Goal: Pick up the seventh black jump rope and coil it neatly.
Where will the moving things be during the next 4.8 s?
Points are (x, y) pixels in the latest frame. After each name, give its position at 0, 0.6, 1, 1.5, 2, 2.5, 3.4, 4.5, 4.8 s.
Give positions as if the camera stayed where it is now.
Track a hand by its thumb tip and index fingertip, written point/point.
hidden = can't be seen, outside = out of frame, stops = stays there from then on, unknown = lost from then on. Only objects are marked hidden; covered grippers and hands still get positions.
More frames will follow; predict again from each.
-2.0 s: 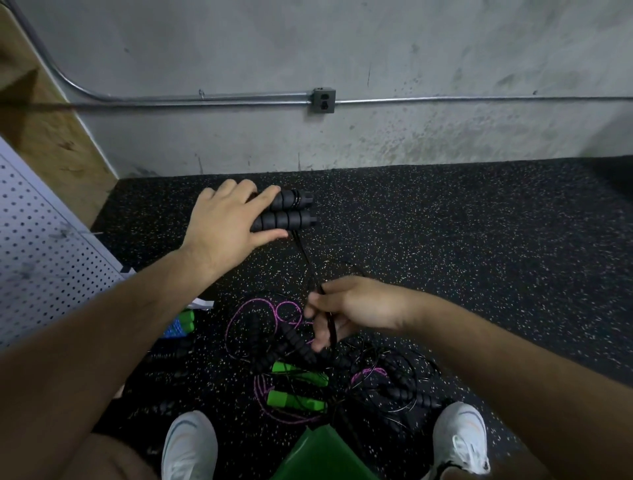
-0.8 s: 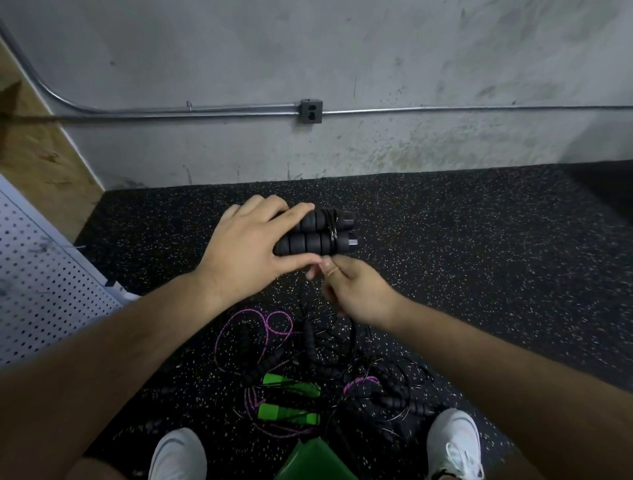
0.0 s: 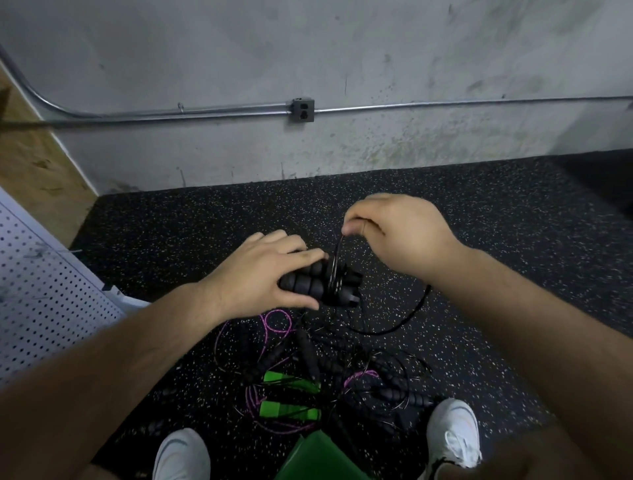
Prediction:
black jump rope with foam handles: (318, 281) (307, 223) (287, 226) (338, 273) (303, 228) (309, 271) (311, 273) (346, 278) (314, 269)
left hand: (320, 305)/(326, 256) (298, 247)/(297, 194) (281, 250)/(284, 199) (323, 296)/(337, 245) (299, 253)/(296, 205) (297, 290)/(314, 248) (290, 289)/(301, 250) (321, 318)/(324, 255) (287, 287)/(296, 249)
right hand: (347, 221)/(345, 227) (311, 263)/(307, 284) (308, 265)/(326, 282) (347, 233)/(351, 237) (300, 272)/(307, 289) (330, 240)/(338, 243) (293, 316)/(298, 333) (339, 306)/(353, 311) (291, 319)/(306, 339)

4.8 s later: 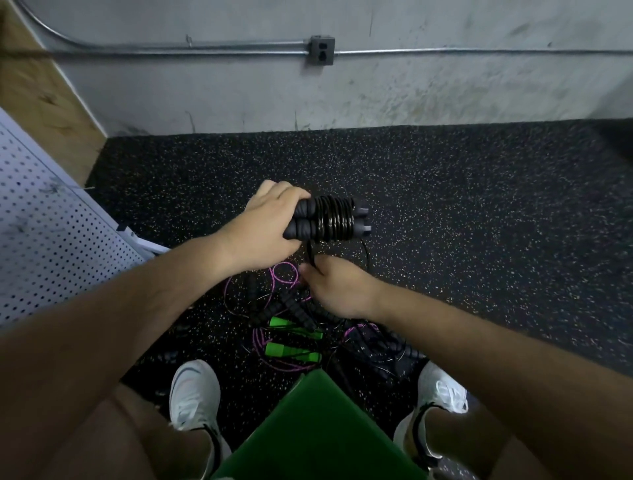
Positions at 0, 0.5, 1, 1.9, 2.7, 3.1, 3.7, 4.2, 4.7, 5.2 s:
black jump rope with foam handles: (324, 219) (320, 247) (351, 187) (316, 162) (321, 162) (320, 165) (311, 158) (322, 162) (316, 170) (303, 177)
left hand: (297, 235)/(308, 198) (306, 255)/(326, 225) (340, 224)/(332, 169) (312, 188)/(305, 144) (316, 176)/(313, 126) (315, 177)/(311, 130) (321, 195)/(302, 127) (329, 199)/(311, 134) (311, 219)/(320, 144) (279, 180)/(275, 132)
right hand: (300, 266)/(312, 286) (328, 228)/(336, 235) (339, 224)/(334, 232) (328, 198)/(329, 160) (338, 208)/(337, 209) (334, 204)/(333, 203) (331, 207)/(321, 187) (335, 193)/(331, 186) (335, 212)/(331, 170) (314, 205)/(316, 148)

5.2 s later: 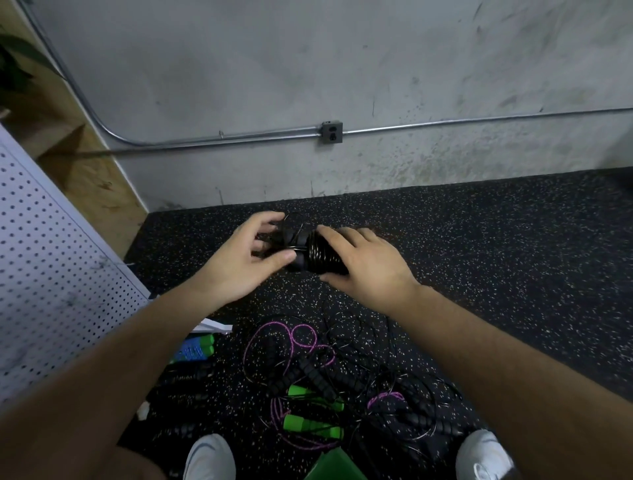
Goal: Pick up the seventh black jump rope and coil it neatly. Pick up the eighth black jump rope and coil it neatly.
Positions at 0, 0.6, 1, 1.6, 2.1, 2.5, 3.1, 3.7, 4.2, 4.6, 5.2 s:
black jump rope with foam handles: (312, 250) (203, 323) (167, 391) (201, 396) hidden hidden hidden hidden hidden hidden hidden
black jump rope with foam handles: (315, 377) (315, 377) (315, 377) (315, 377) (315, 377) (345, 395) (339, 358) (282, 296) (278, 276) (278, 267) (272, 311)
left hand: (289, 255)/(286, 215) (190, 336)/(190, 294) (151, 411)/(153, 373) (201, 400)/(201, 377) (312, 395)/(318, 371) (340, 417)/(344, 402) (355, 347)/(353, 354) (293, 238)/(299, 254) (279, 226)/(288, 237) (285, 216)/(292, 222) (325, 262)/(326, 236)
right hand: (323, 275)/(323, 225) (225, 342)/(216, 297) (188, 404)/(180, 367) (203, 400)/(204, 384) (323, 392)/(324, 379) (351, 424)/(351, 403) (363, 350)/(364, 350) (368, 289)/(370, 293) (368, 250)/(371, 256) (349, 309)/(354, 312) (353, 254)/(339, 261)

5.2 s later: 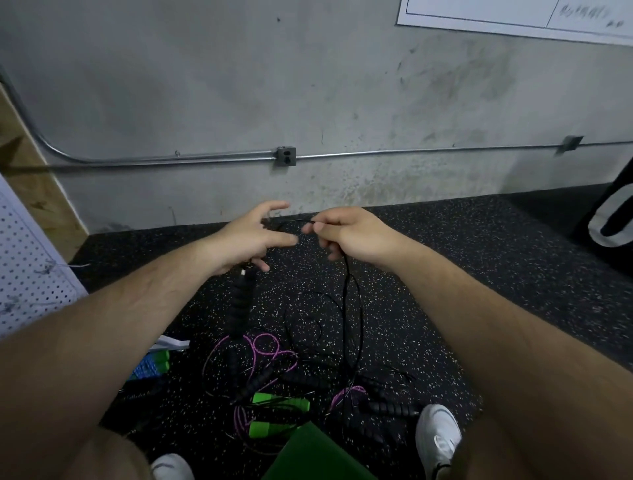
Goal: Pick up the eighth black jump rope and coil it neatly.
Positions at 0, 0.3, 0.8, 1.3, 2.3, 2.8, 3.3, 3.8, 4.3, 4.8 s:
black jump rope with foam handles: (243, 292) (255, 271) (264, 275) (328, 245) (305, 268) (288, 271) (316, 288) (298, 296) (300, 290) (304, 280)
left hand: (293, 237)/(292, 217) (283, 203)/(280, 219) (281, 255)/(275, 266) (339, 250)/(343, 252) (304, 226)/(313, 233) (303, 244)/(312, 252) (306, 202)/(317, 205) (312, 234)/(318, 243) (308, 244)/(314, 254) (292, 242)/(302, 249)
right hand: (317, 224)/(306, 231) (330, 252)/(326, 255) (347, 221)/(337, 210) (322, 184)/(321, 166) (318, 242)/(307, 230) (307, 193)/(301, 196) (309, 233)/(308, 237) (309, 230)/(309, 241) (322, 202)/(318, 217) (298, 312)/(323, 269)

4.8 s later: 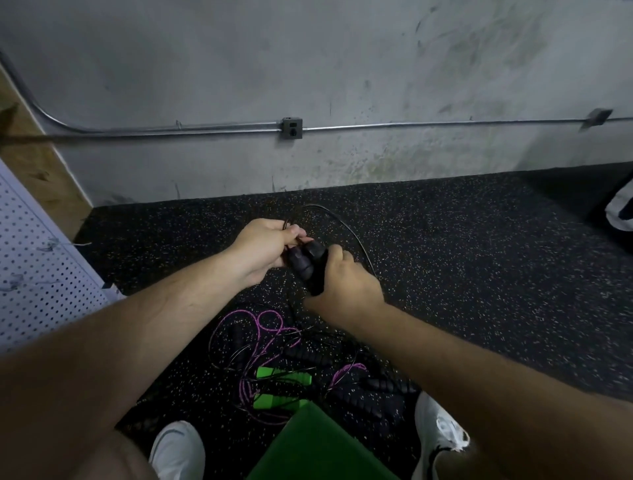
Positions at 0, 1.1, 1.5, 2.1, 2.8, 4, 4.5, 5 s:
black jump rope with foam handles: (309, 265) (293, 247) (299, 242) (292, 227) (262, 232) (285, 243) (283, 254) (291, 235)
left hand: (297, 227)/(307, 235) (281, 265)/(273, 235) (300, 260)/(298, 202) (297, 239)/(310, 203) (265, 240)/(280, 211) (285, 265)/(282, 206) (285, 274)/(286, 232) (289, 254)/(281, 209)
right hand: (302, 300)/(328, 256) (313, 262)/(310, 229) (305, 253)/(315, 218) (263, 278)/(276, 251) (268, 284)/(279, 295) (301, 240)/(310, 236) (318, 225)/(309, 222) (301, 263)/(296, 281)

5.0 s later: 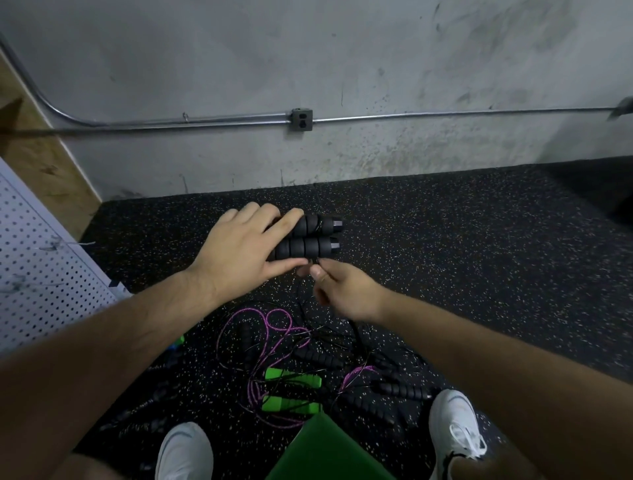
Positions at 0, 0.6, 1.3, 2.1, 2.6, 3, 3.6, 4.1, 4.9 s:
black jump rope with foam handles: (302, 238) (289, 256) (319, 252) (304, 263) (330, 258) (300, 225) (322, 275) (324, 234) (339, 291)
left hand: (300, 258)/(291, 209) (281, 274)/(282, 228) (319, 275)/(313, 221) (305, 288)/(306, 237) (320, 282)/(327, 227) (290, 249)/(294, 196) (308, 296)/(320, 248) (313, 257)/(312, 209) (326, 308)/(339, 260)
right hand: (312, 267)/(307, 286) (321, 234)/(327, 244) (340, 268)/(337, 280) (320, 258)/(332, 259) (344, 254)/(341, 253) (293, 279)/(305, 295) (336, 242)/(336, 234) (310, 275)/(312, 296) (342, 242)/(352, 241)

